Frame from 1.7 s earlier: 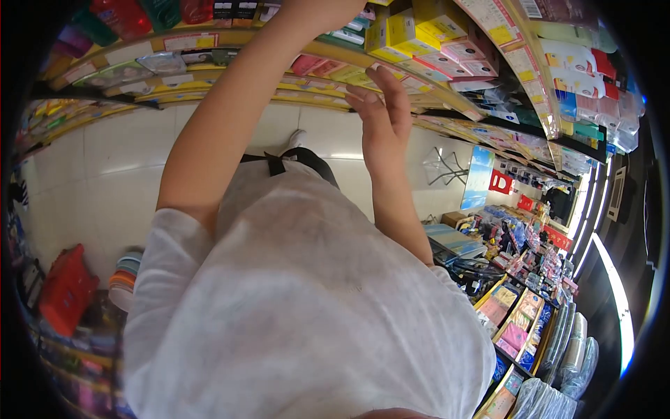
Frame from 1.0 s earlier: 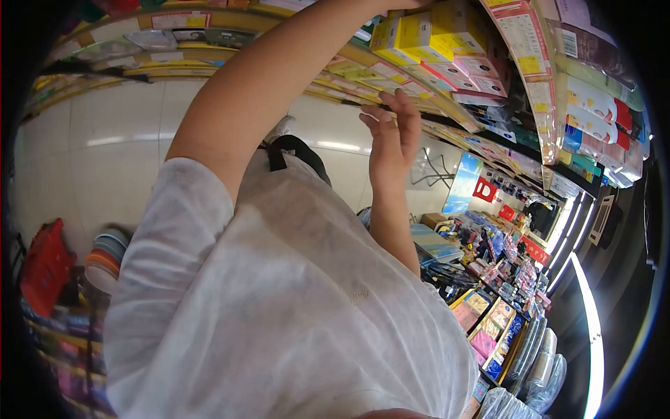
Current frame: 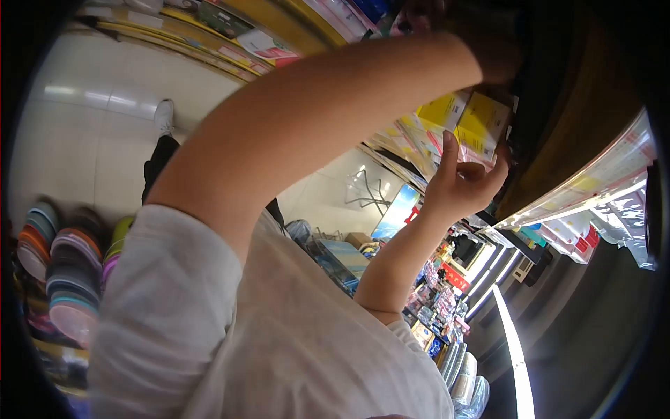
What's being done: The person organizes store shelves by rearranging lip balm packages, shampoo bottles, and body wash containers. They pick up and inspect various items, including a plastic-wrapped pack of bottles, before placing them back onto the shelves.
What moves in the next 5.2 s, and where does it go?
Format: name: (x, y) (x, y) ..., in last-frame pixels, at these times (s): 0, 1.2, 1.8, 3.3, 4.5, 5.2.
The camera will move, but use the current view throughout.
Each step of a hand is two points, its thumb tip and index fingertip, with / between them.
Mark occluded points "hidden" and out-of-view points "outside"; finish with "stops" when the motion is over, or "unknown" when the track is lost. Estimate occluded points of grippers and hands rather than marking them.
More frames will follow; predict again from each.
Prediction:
small yellow box: hidden (532, 70) (462, 97) hidden hidden hidden
left hand: (500, 62)/(507, 54) (542, 68)/(540, 39) (436, 108)/(442, 69) (527, 91)/(530, 71) unknown
right hand: (449, 138)/(495, 144) (454, 138)/(499, 142) (459, 142)/(492, 141) (473, 146)/(501, 139) unknown

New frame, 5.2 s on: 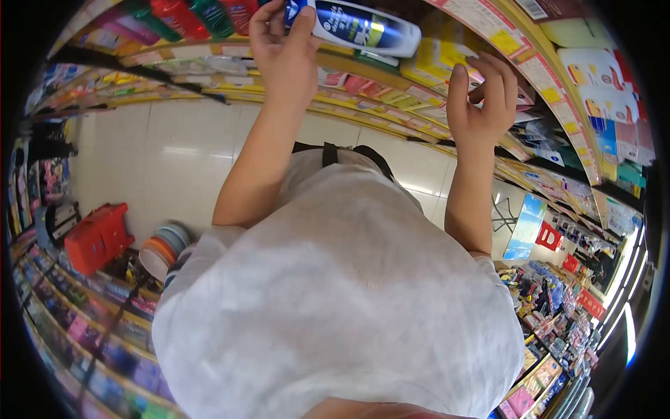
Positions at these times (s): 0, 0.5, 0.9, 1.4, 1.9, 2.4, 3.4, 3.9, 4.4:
blue and white Head & Shoulders shampoo bottle: (354, 27) (328, 87) (324, 87) (318, 112) (328, 113) (405, 178) (531, 269) (560, 276) (561, 271)
left hand: (301, 13)/(280, 1) (305, 37)/(313, 14) (299, 46)/(347, 53) (291, 91)/(343, 95) (324, 133)/(340, 112) (406, 188)/(413, 180) (520, 275)/(520, 268) (558, 275)/(556, 275) (563, 265)/(556, 272)
right hand: (448, 69)/(466, 56) (324, 135)/(328, 98) (311, 126)/(311, 106) (314, 137)/(308, 113) (331, 144)/(316, 137) (394, 206)/(386, 191) (530, 283)/(527, 275) (560, 283)/(557, 281) (568, 270)/(565, 267)

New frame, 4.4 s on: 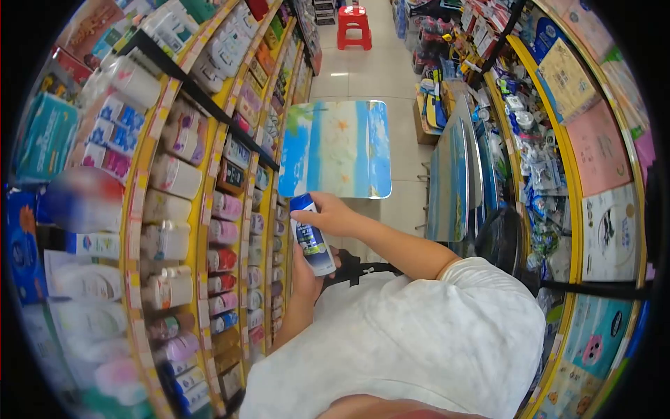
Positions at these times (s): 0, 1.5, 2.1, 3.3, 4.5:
blue and white Head & Shoulders shampoo bottle: (311, 236) (355, 53) (322, 18) outside outside
left hand: (292, 242)/(323, 238) (342, 66)/(353, 60) (333, 19)/(321, 25) outside outside
right hand: (295, 215)/(298, 209) (329, 40)/(329, 46) (337, 17)/(322, 20) outside outside

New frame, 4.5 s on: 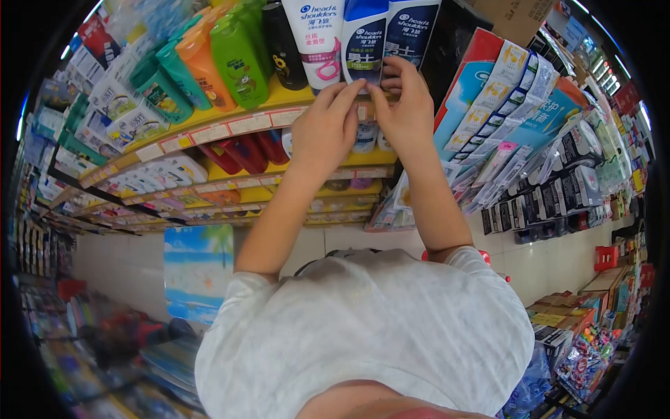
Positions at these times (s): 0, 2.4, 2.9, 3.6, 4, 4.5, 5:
left hand: (355, 108)/(361, 83) (349, 5)/outside (271, 218)/(294, 195) (232, 313)/(246, 281) (191, 309)/(198, 286) (189, 332)/(190, 303) (149, 308)/(152, 291)
right hand: (372, 86)/(385, 62) (364, 140)/(365, 133) (308, 247)/(289, 226) (243, 266)/(240, 253) (213, 356)/(207, 326) (178, 296)/(174, 279) (158, 313)/(152, 295)

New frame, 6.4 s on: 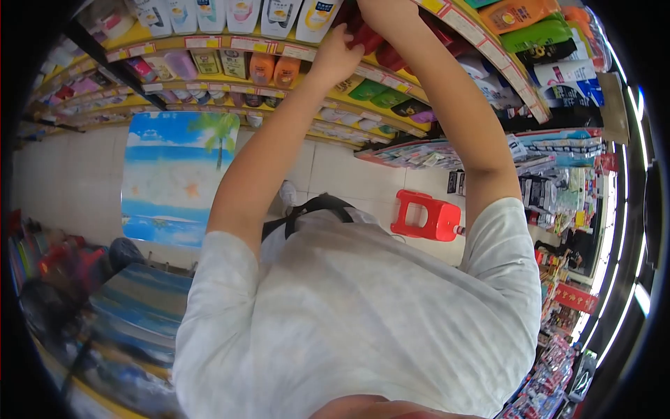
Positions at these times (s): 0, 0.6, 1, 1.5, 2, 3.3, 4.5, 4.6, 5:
dark red bottle with green label: (358, 25) (344, 12) (343, 12) (344, 14) (346, 11) (353, 15) stops
left hand: (361, 44)/(342, 24) (346, 40)/(330, 29) (345, 38)/(327, 28) (339, 40)/(323, 29) (337, 44)/(320, 34) (350, 49)/(331, 36) (371, 75)/(357, 58) (352, 105)/(346, 97) (279, 160)/(280, 165)
right hand: outside outside outside outside outside outside (395, 76)/(395, 66) (389, 100)/(391, 97) (356, 124)/(361, 128)

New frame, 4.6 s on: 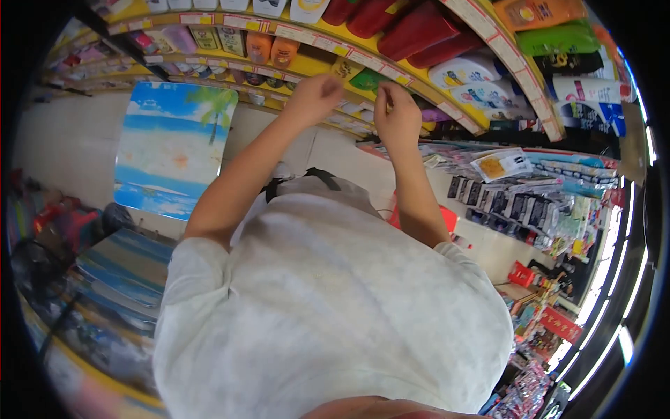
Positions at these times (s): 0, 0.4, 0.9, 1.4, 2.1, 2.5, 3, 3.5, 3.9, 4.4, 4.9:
left hand: (340, 92)/(336, 83) (262, 143)/(263, 148) (265, 167)/(263, 169) (269, 192)/(278, 196) (348, 162)/(328, 133) (355, 146)/(334, 131) (278, 162)/(274, 131) (302, 250)/(291, 195) (295, 257)/(288, 202) (323, 203)/(321, 164) (339, 78)/(333, 63)
right hand: (379, 91)/(382, 87) (344, 113)/(350, 118) (307, 161)/(306, 157) (293, 211)/(300, 210) (360, 175)/(371, 137) (381, 179)/(368, 140) (318, 227)/(296, 182) (309, 159)/(299, 126) (300, 160)/(296, 128) (314, 171)/(306, 140) (355, 143)/(347, 132)

